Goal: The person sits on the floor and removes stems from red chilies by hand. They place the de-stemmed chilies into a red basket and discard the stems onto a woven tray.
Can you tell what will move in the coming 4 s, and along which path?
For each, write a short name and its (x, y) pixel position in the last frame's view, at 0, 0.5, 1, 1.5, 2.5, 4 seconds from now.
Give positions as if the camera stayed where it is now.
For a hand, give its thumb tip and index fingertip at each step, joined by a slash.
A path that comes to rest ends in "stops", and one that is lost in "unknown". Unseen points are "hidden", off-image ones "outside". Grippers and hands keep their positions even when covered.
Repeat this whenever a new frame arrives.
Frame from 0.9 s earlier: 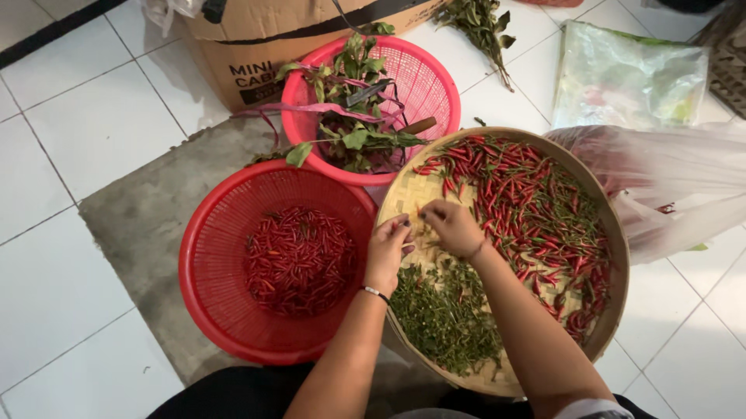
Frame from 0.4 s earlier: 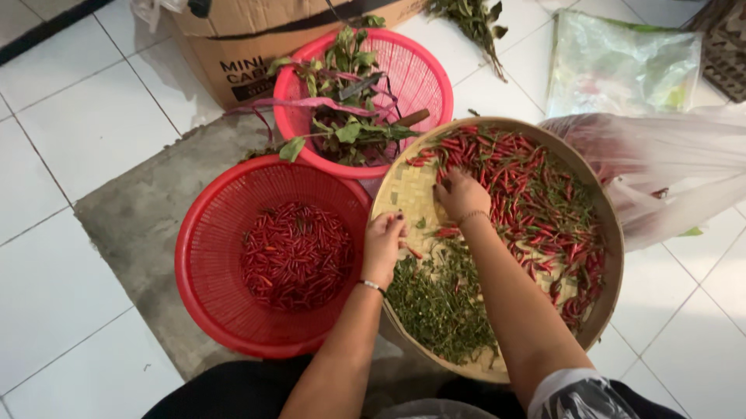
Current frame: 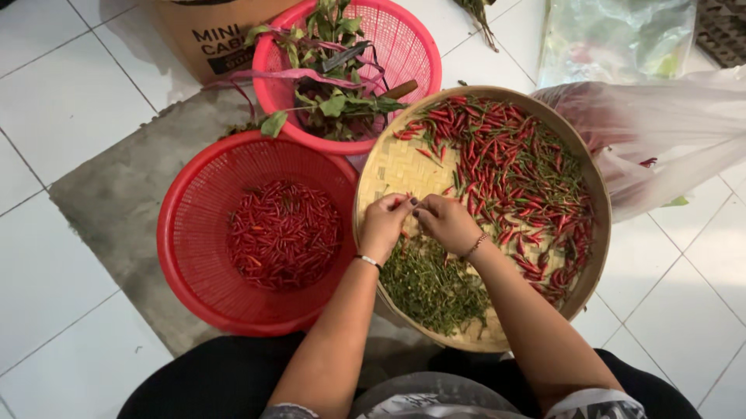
small red chili: (410, 200) (411, 232) hidden hidden hidden hidden
left hand: (414, 200)/(416, 205) (395, 214)/(396, 213) (403, 229)/(397, 215) (329, 201)/(317, 185) (403, 215)/(406, 213) (413, 223)/(418, 218)
right hand: (417, 214)/(422, 217) (424, 237)/(429, 230) (420, 230)/(420, 225) (445, 203)/(446, 200) (426, 210)/(430, 205) (451, 200)/(447, 194)

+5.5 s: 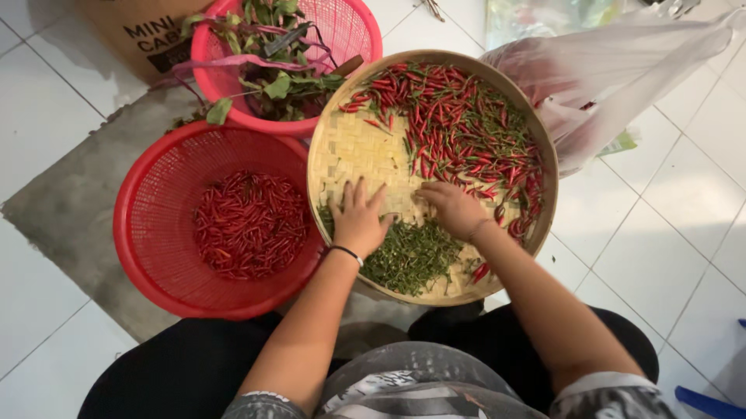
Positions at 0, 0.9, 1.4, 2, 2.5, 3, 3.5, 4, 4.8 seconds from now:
bunch of red chilies with stems: (438, 134) (410, 140) (397, 150) stops
left hand: (391, 217)/(384, 186) (374, 214)/(362, 188) (373, 210)/(364, 187) (384, 209)/(385, 207) (393, 215)/(393, 201) (392, 206)/(396, 201) (400, 208)/(405, 205) (388, 212)/(389, 204) (383, 204)/(391, 203)
right hand: (442, 208)/(418, 192) (406, 167)/(408, 137) (451, 192)/(441, 181) (425, 201)/(426, 193) (424, 200)/(423, 197) (415, 209)/(405, 207) (410, 230)/(414, 236) (417, 206)/(421, 202) (423, 213)/(431, 210)

